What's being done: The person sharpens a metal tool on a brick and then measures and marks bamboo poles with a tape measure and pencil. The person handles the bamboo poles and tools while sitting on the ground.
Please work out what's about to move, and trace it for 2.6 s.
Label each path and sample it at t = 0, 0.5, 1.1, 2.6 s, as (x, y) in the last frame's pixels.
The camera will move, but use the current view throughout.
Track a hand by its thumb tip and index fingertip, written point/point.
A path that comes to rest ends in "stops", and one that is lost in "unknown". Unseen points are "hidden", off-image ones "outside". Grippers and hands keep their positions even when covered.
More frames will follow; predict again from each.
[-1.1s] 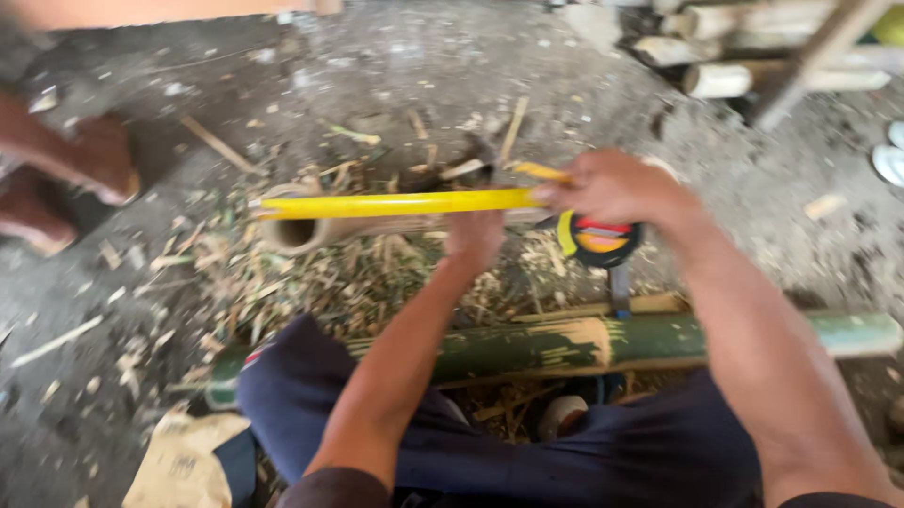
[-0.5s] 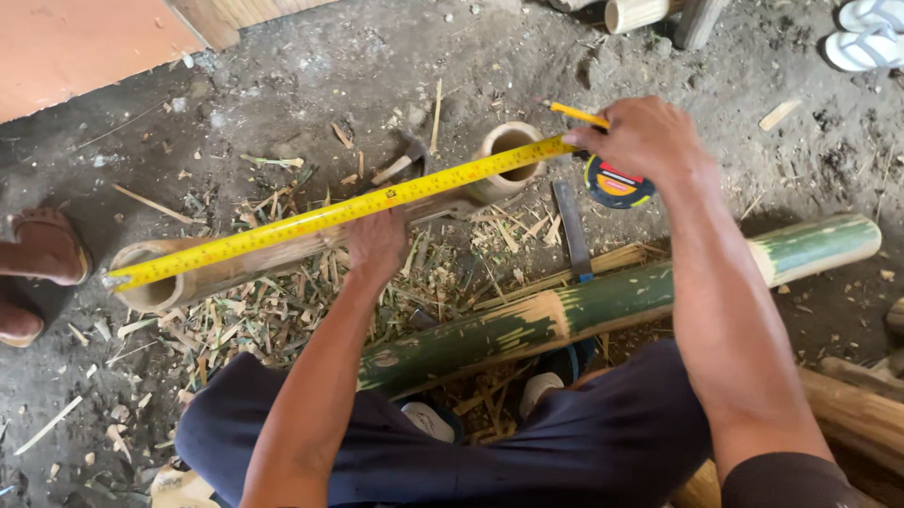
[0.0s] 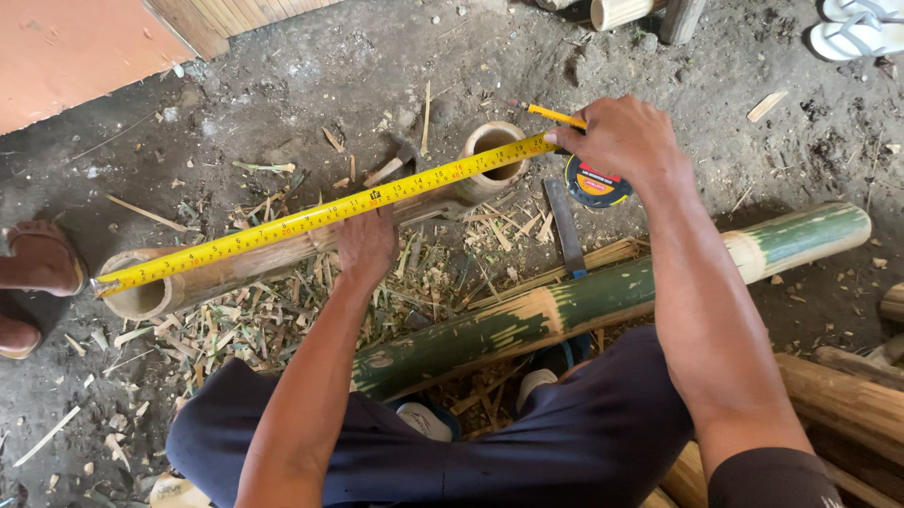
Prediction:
yellow and black tape measure: (597, 179) (598, 186) (585, 200) (460, 193)
yellow pencil: (557, 116) (558, 124) (544, 138) (491, 90)
tan bamboo frame with crossbars: (318, 237) (319, 243) (317, 243) (350, 179)
left hand: (390, 224)/(382, 198) (390, 220)/(383, 198) (390, 217)/(391, 184) (359, 208)/(328, 199)
right hand: (548, 138)/(583, 145) (553, 141)/(583, 146) (532, 163)/(557, 171) (458, 108)/(437, 125)

